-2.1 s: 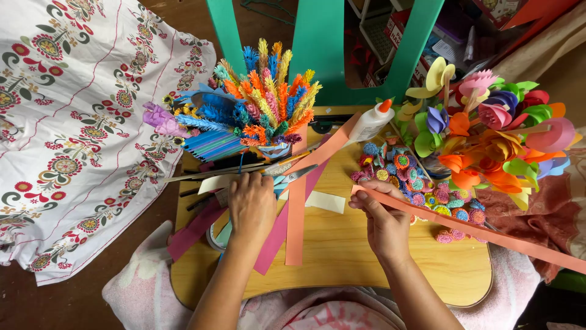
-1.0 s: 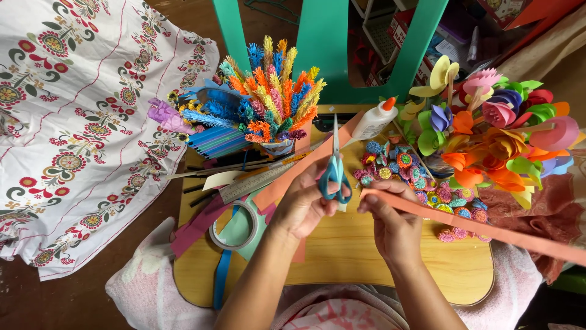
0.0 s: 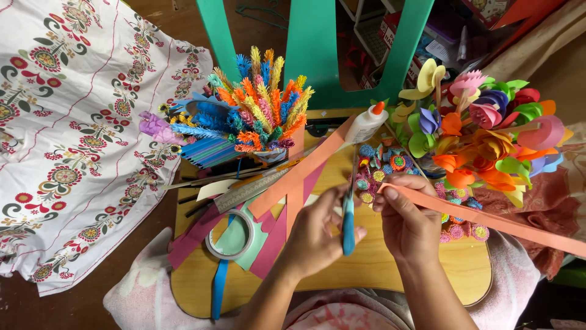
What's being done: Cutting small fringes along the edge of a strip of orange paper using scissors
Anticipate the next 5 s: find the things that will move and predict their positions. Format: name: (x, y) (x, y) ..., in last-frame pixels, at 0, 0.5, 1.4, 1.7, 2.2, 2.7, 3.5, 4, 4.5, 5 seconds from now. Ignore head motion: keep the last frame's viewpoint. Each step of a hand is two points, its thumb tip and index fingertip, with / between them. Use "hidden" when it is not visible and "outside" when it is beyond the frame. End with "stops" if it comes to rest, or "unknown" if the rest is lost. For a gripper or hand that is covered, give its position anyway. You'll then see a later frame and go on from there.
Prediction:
blue-handled scissors: (351, 200) (356, 215) stops
left hand: (366, 233)/(360, 191) (357, 250)/(365, 202) (352, 251)/(358, 211) (349, 251)/(355, 213) (352, 250)/(354, 218) (351, 247)/(354, 216) (352, 254)/(355, 219) (353, 249)/(354, 222) (355, 254)/(354, 228) (350, 250)/(355, 229)
right hand: (390, 192)/(395, 184) (378, 194)/(385, 184) (370, 199)/(378, 187) stops

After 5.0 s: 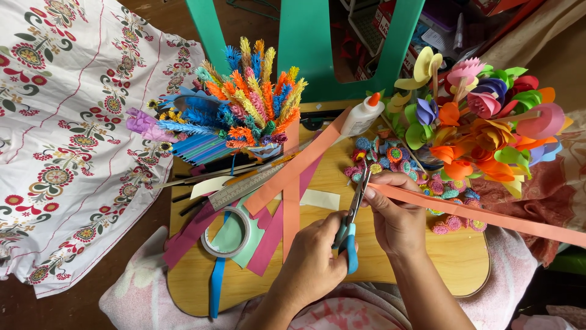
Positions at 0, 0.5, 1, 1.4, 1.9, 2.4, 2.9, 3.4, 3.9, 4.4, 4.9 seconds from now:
left hand: (349, 247)/(353, 226) (348, 251)/(355, 232) (349, 251)/(354, 234) (353, 251)/(353, 235) (350, 252)/(348, 233) (350, 251)/(350, 237) stops

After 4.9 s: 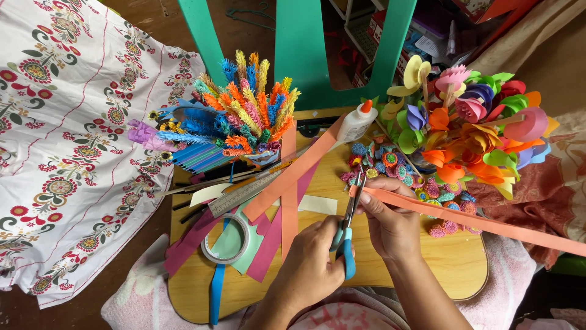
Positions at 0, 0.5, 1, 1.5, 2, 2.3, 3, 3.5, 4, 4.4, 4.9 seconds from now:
long folded orange paper strip: (472, 221) (474, 223) (472, 224) (471, 224) (471, 221) (472, 212) (472, 205) (473, 206) (474, 210) (473, 212) (471, 215)
right hand: (364, 198)/(371, 188) (365, 195)/(372, 187) (365, 197)/(373, 186) (365, 197)/(371, 187) (365, 196)/(372, 185) (366, 187)/(373, 176) (365, 186)/(373, 176) (368, 189)/(374, 177) stops

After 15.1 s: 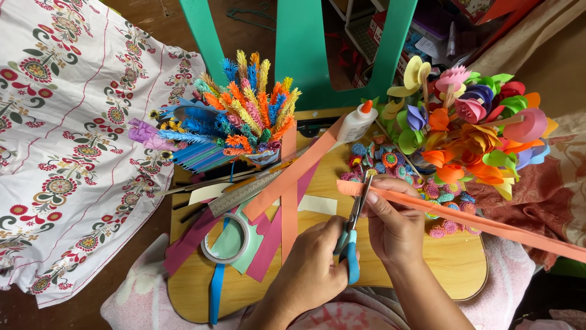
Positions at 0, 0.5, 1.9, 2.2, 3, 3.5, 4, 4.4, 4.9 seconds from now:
left hand: (344, 257)/(346, 248) (340, 255)/(344, 246) (342, 251)/(339, 244) (339, 256)/(339, 245) (341, 258)/(339, 246) (342, 256)/(338, 248) (346, 255)/(342, 248) (343, 265)/(348, 231) (352, 262)/(351, 236)

